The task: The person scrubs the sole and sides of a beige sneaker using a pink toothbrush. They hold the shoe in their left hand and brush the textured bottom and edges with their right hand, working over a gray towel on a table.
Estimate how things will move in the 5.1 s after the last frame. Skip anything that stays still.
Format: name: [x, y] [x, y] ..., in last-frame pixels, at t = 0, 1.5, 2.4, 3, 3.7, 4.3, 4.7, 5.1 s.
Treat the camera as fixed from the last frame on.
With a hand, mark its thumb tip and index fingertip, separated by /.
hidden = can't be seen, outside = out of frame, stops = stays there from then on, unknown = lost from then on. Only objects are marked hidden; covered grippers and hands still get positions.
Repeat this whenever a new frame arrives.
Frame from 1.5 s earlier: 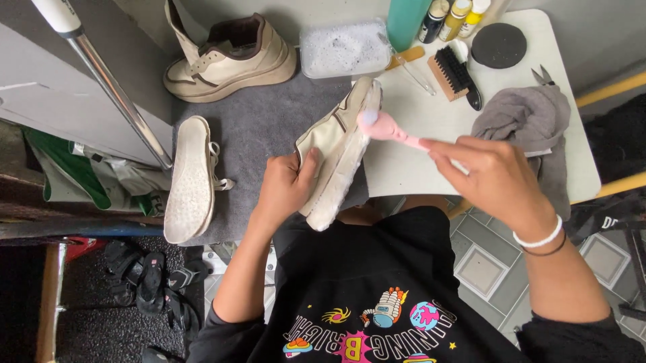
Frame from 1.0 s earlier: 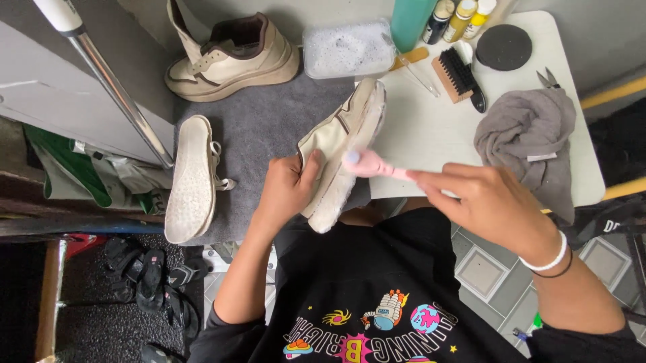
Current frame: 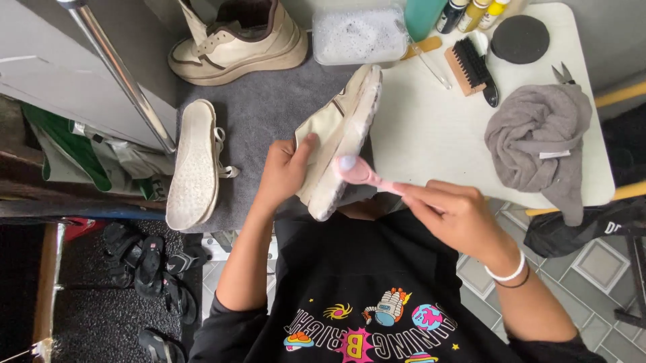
beige sneaker: [339, 141] [327, 139] [327, 140] [326, 140] [325, 138] [324, 136] [322, 138] [321, 132]
pink toothbrush: [376, 179] [413, 51] [386, 34] [387, 94] [370, 135] [383, 124] [381, 124] [355, 166]
left hand: [309, 137]/[298, 170] [293, 127]/[299, 147] [294, 130]/[303, 150] [299, 127]/[299, 153] [293, 127]/[296, 151] [291, 126]/[294, 152] [292, 126]/[296, 152] [291, 124]/[296, 144]
right hand: [410, 194]/[394, 187] [438, 75]/[429, 60] [407, 50]/[396, 40] [406, 116]/[397, 102] [389, 155]/[378, 142] [400, 149]/[389, 135] [400, 148]/[387, 135] [381, 185]/[367, 171]

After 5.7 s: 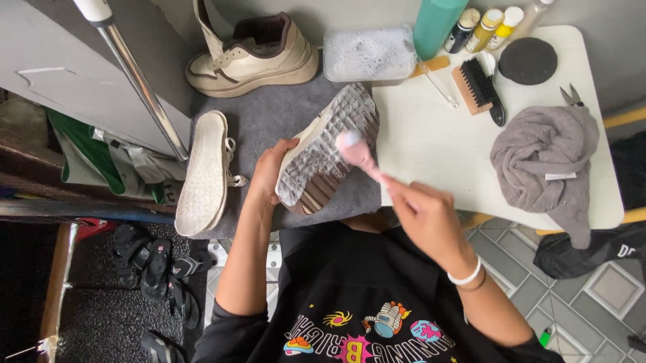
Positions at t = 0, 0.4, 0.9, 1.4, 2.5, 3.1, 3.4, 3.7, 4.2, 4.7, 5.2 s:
beige sneaker: [327, 148] [329, 145] [329, 146] [329, 145] [331, 156] [334, 157] [335, 159] [335, 159] [335, 162] [332, 162] [339, 158]
pink toothbrush: [370, 166] [334, 219] [364, 182] [370, 184] [381, 161] [377, 165] [376, 168] [382, 159] [378, 159] [377, 157] [381, 175]
left hand: [299, 140]/[302, 157] [299, 138]/[303, 155] [301, 138]/[303, 155] [301, 136]/[297, 153] [302, 137]/[299, 167] [305, 141]/[299, 172] [311, 144]/[284, 172] [310, 147]/[282, 175] [308, 155]/[282, 182] [297, 167]/[281, 191] [307, 157]/[280, 184]
right hand: [393, 191]/[381, 180] [363, 236]/[348, 225] [387, 204]/[374, 191] [391, 203]/[380, 189] [418, 178]/[403, 170] [422, 183]/[402, 176] [419, 188]/[399, 172] [423, 181]/[406, 164] [418, 184]/[404, 168] [417, 183]/[403, 168] [424, 200]/[404, 182]

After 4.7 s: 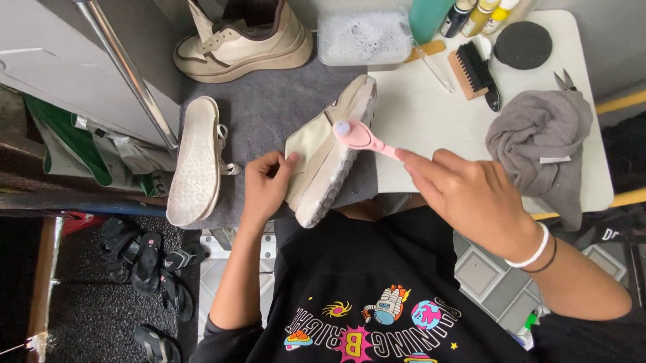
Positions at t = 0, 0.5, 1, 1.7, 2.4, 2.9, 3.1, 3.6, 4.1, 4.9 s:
beige sneaker: [329, 149] [337, 145] [347, 138] [350, 119] [344, 115] [343, 111] [344, 112] [341, 113] [338, 110] [336, 109]
pink toothbrush: [376, 143] [380, 161] [393, 164] [368, 187] [353, 190] [355, 174] [351, 179] [365, 157] [351, 169] [355, 145]
left hand: [293, 155]/[278, 179] [304, 144]/[277, 172] [320, 120]/[287, 147] [326, 98]/[296, 117] [322, 88]/[293, 109] [319, 88]/[291, 111] [321, 88]/[293, 112] [319, 81]/[291, 106] [314, 81]/[286, 105] [303, 85]/[306, 103]
right hand: [416, 168]/[401, 154] [423, 185]/[403, 167] [432, 188]/[415, 168] [415, 208]/[403, 197] [404, 205]/[383, 197] [403, 194]/[388, 181] [400, 197]/[384, 186] [411, 174]/[396, 167] [394, 190]/[382, 176] [401, 163]/[379, 156]

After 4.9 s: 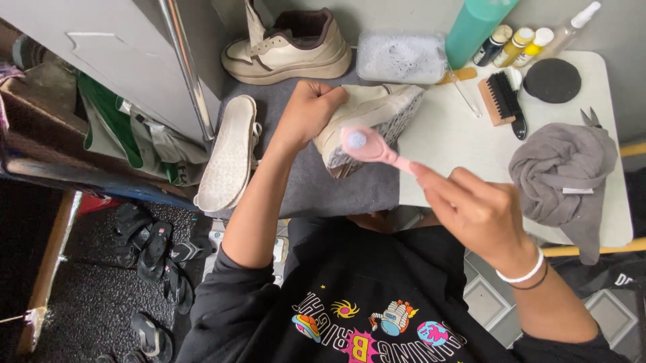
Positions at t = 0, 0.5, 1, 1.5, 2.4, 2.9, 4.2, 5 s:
beige sneaker: [367, 121] [364, 115] [365, 117] [364, 117] [402, 145] [407, 150] [414, 150] [410, 145]
pink toothbrush: [388, 154] [381, 142] [374, 153] [370, 160] [451, 177] [470, 187] [454, 205] [448, 209]
left hand: [339, 96]/[340, 113] [341, 89]/[342, 101] [342, 87]/[342, 98] [337, 91]/[338, 101] [396, 115]/[362, 126] [403, 118]/[369, 126] [405, 122]/[371, 136] [399, 121]/[366, 135]
right hand: [429, 175]/[410, 167] [421, 163]/[403, 153] [412, 174]/[393, 167] [409, 176]/[389, 169] [513, 213]/[487, 191] [527, 225]/[505, 202] [516, 250]/[491, 225] [498, 252]/[475, 224]

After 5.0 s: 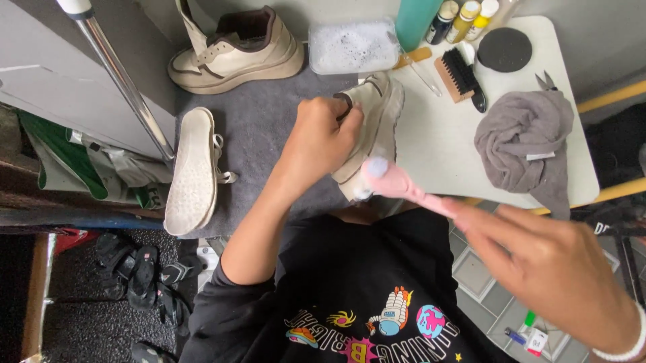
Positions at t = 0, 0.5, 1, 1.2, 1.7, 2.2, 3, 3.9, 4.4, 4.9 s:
beige sneaker: [368, 133] [359, 133] [342, 136] [330, 135] [314, 138] [313, 137] [319, 145] [318, 153] [320, 155] [325, 150]
pink toothbrush: [414, 193] [401, 177] [394, 156] [369, 177] [369, 106] [377, 97] [390, 100] [404, 101] stops
left hand: [354, 110]/[322, 130] [338, 117]/[307, 142] [319, 124]/[287, 151] [305, 125]/[274, 153] [282, 127]/[279, 147] [283, 128]/[284, 143] [288, 142]/[284, 160] [288, 160]/[279, 184] [294, 165]/[280, 191] [299, 162]/[285, 189]
right hand: [467, 227]/[441, 204] [453, 207]/[432, 188] [433, 178]/[418, 165] [410, 191]/[391, 180] [391, 131]/[381, 117] [394, 120]/[384, 106] [407, 130]/[399, 115] [430, 136]/[422, 121] [430, 134]/[420, 120] [424, 140]/[414, 121]

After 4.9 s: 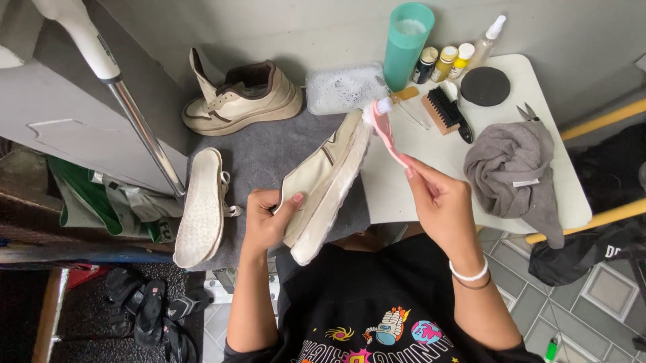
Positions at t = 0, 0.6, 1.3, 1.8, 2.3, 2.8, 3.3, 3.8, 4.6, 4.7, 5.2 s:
beige sneaker: [324, 185] [324, 190] [312, 189] [312, 188] [312, 175] [310, 162] [314, 163] [320, 166] [336, 173] [332, 165] [332, 159]
pink toothbrush: [389, 139] [387, 135] [377, 141] [378, 135] [374, 142] [357, 178] [335, 200] [352, 188] [391, 138] [380, 160] [375, 146]
left hand: [300, 196]/[287, 222] [299, 202]/[289, 226] [276, 194]/[269, 210] [276, 191]/[269, 195] [278, 168]/[275, 175] [278, 154]/[290, 152] [281, 156]/[295, 154] [286, 166]/[286, 177] [319, 177]/[309, 207] [317, 175]/[307, 209] [325, 185]/[318, 221]
right hand: [413, 173]/[403, 157] [408, 167]/[397, 150] [406, 178]/[394, 160] [402, 172]/[390, 151] [398, 178]/[385, 158] [382, 206]/[371, 187] [363, 227]/[350, 209] [380, 216]/[366, 199] [415, 168]/[404, 153] [405, 190]/[393, 173] [400, 179]/[389, 162]

